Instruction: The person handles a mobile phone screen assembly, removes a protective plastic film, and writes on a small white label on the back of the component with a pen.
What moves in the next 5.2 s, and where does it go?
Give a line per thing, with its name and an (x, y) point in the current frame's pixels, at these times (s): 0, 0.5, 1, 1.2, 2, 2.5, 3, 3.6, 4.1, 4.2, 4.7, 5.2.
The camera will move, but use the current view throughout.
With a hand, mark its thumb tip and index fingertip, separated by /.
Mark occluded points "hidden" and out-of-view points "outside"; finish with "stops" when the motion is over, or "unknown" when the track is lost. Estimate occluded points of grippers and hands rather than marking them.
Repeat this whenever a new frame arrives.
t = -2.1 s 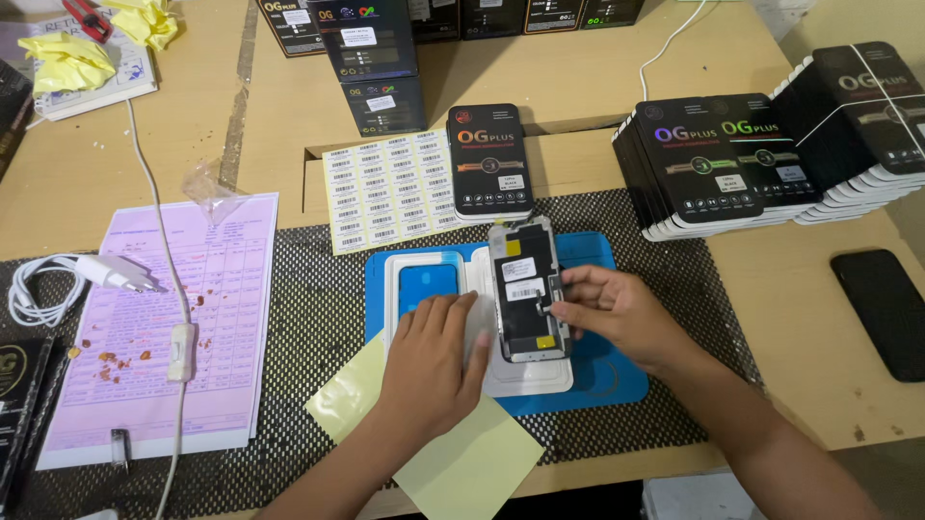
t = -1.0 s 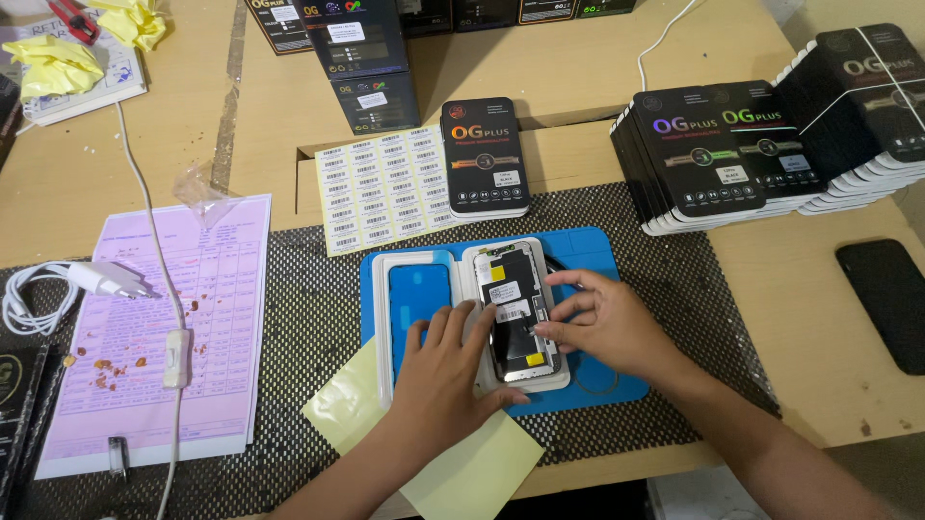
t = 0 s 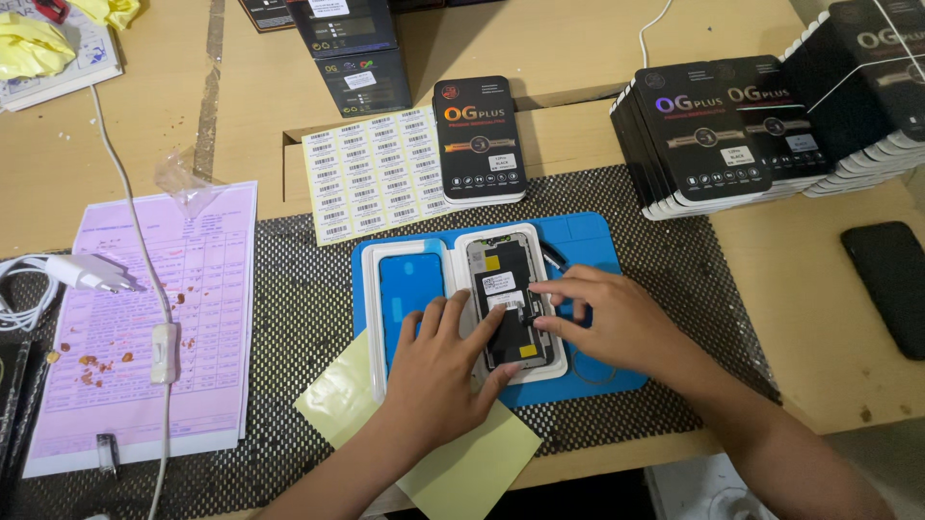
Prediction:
phone screen assembly with barcode label: (509, 303) (505, 308) (501, 317) (499, 319) hidden hidden hidden hidden hidden hidden hidden hidden
black OG Plus box with white inner tray: (462, 309) (456, 314) (452, 329) (452, 333) (492, 323) (492, 327) (496, 325) (496, 324) (496, 326) (496, 321) (522, 288) (715, 112)
left hand: (517, 367)/(501, 305) (505, 367)/(494, 313) (416, 295)/(363, 264) (413, 288)/(370, 256) (515, 369)/(512, 298) (515, 371)/(511, 307) (519, 370)/(515, 305) (521, 366)/(513, 303) (473, 317)/(439, 278) (476, 316)/(442, 262) (432, 353)/(477, 275) (441, 317)/(480, 271)
right hand: (542, 322)/(531, 286) (534, 333)/(528, 289) (532, 342)/(514, 286) (532, 341)/(515, 286) (558, 299)/(538, 245) (533, 319)/(520, 282) (532, 320)/(523, 284) (533, 323)/(526, 283) (525, 331)/(521, 288) (525, 329)/(522, 283) (524, 373)/(537, 257) (677, 160)/(730, 98)

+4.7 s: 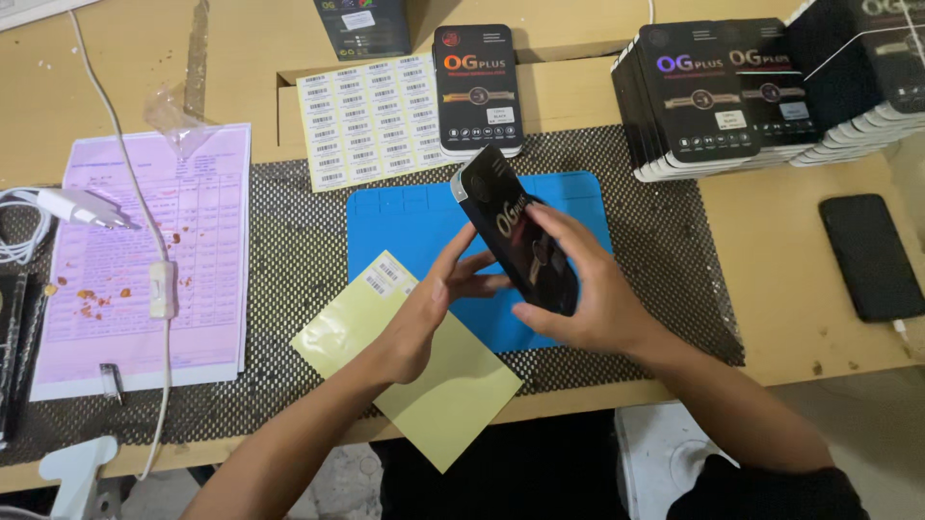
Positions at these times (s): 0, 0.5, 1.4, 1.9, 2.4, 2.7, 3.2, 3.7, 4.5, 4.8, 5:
black OG Plus box with white inner tray: (517, 234) (713, 71) (705, 86) stops
black OG Plus box with white inner tray: (477, 88) (477, 88) (472, 82) (472, 202) (475, 251) (474, 248) (473, 248) (471, 250) (457, 237) (445, 236) (425, 230)
left hand: (431, 288)/(474, 221) (440, 256)/(478, 217) (416, 267)/(467, 237) (402, 256)/(417, 221) (522, 332)/(470, 247) (541, 348)/(481, 240) (530, 324)/(483, 239) (524, 322)/(482, 244) (429, 285)/(424, 215) (401, 269)/(409, 211) (348, 246)/(336, 211)
right hand: (514, 314)/(533, 207) (675, 118)/(733, 58) (488, 172)/(482, 107) (498, 264)/(485, 238) (519, 326)/(515, 290) (527, 268)/(527, 253) (521, 266)/(516, 249) (517, 266)/(520, 252) (503, 260)/(513, 253) (507, 262)/(506, 247) (504, 270)/(488, 240)

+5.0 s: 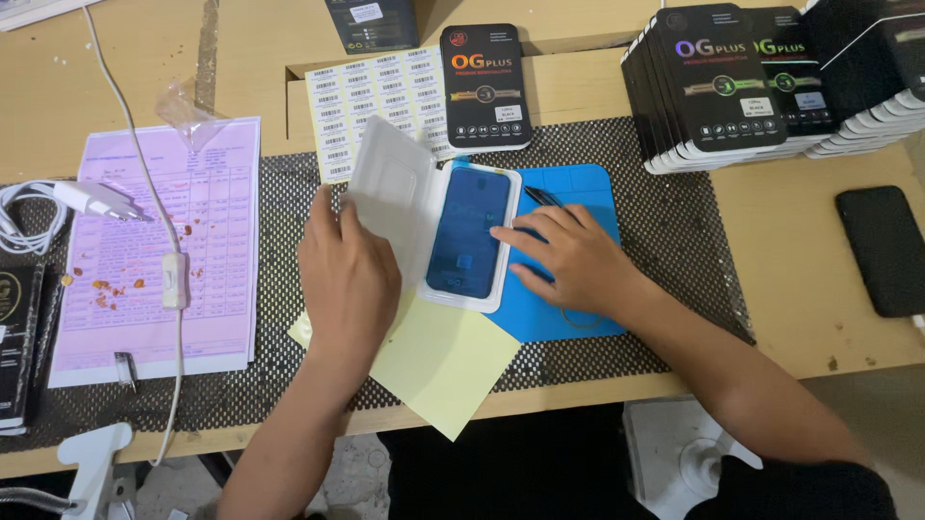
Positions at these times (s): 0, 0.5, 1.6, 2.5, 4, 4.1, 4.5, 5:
blue adhesive film sheet: (468, 231) (479, 232) (418, 193) (380, 200) (386, 202) (394, 204) (423, 192) (414, 196)
left hand: (358, 239)/(345, 205) (472, 260)/(428, 215) (398, 242)/(385, 239) (411, 250)/(394, 222) (440, 257)/(403, 220) (439, 257)/(404, 222) (482, 282)/(437, 223) (481, 283)/(431, 224)
right hand: (513, 264)/(498, 234) (518, 267)/(505, 239) (519, 272)/(498, 229) (517, 272)/(503, 240) outside unknown

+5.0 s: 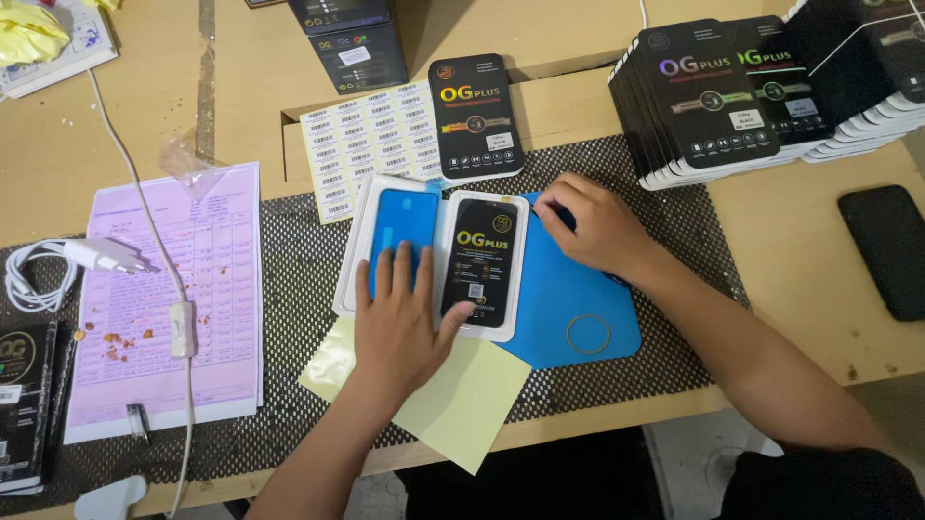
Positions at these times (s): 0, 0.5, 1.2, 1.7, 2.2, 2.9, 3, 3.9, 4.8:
black OG Plus box with white inner tray: (434, 257) (439, 265) (442, 268) (443, 267) (445, 262) (457, 262) (456, 264) (452, 255) (452, 255)
blue adhesive film sheet: (403, 237) (390, 249) (374, 259) (388, 254) (407, 257) stops
phone screen assembly with OG Plus film and QR label: (481, 263) (481, 263) (486, 258) (486, 257) (483, 253) (489, 249) (488, 252) (459, 248) (503, 253)
left hand: (479, 311)/(427, 255) (486, 333)/(428, 258) (495, 333)/(453, 254) (493, 333)/(444, 237) (495, 331)/(443, 235) (514, 327)/(482, 252) (506, 316)/(479, 253) (483, 310)/(457, 278) (405, 268)/(415, 228)
right hand: (540, 205)/(543, 210) (553, 201)/(553, 214) (520, 284)/(521, 263) (524, 283)/(518, 260) (525, 283)/(517, 251) (511, 296)/(501, 283) (509, 290)/(501, 278) (526, 285)/(521, 299) (541, 270)/(531, 287)

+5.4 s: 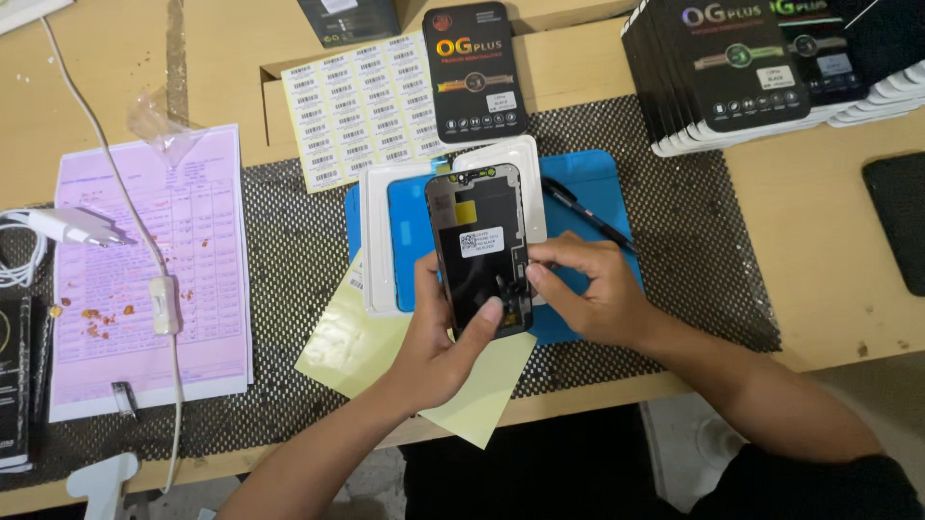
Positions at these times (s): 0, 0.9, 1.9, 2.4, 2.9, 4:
phone screen assembly with OG Plus film and QR label: (481, 251) (479, 255) (465, 253) (455, 249) (451, 247) (458, 254)
left hand: (494, 307)/(479, 258) (486, 300)/(470, 253) (492, 299)/(453, 250) (484, 293)/(448, 247) (472, 305)/(438, 255) (492, 305)/(444, 254)
right hand: (535, 268)/(515, 259) (527, 288)/(518, 247) (521, 284)/(511, 239) (528, 295)/(523, 250) (508, 303)/(504, 296) (517, 307)/(532, 263)

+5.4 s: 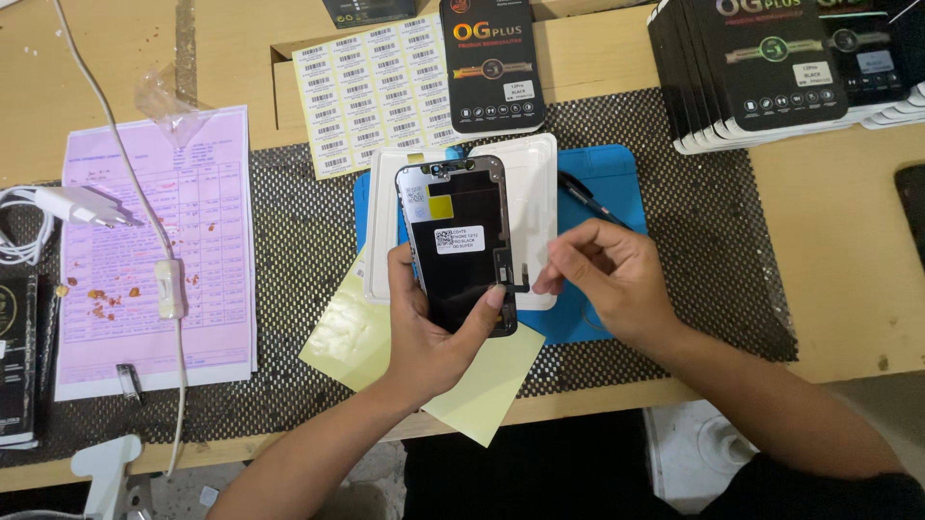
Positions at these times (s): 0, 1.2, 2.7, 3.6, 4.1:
phone screen assembly with OG Plus film and QR label: (457, 247) (499, 259) (460, 243) (469, 255) (472, 250)
left hand: (493, 294)/(447, 249) (500, 314)/(482, 264) (473, 286)/(449, 246) (503, 305)/(457, 252) (508, 305)/(462, 242)
right hand: (555, 252)/(546, 254) (527, 297)/(527, 278) (508, 312)/(506, 307) (534, 289)/(528, 260) (538, 291)/(534, 262)

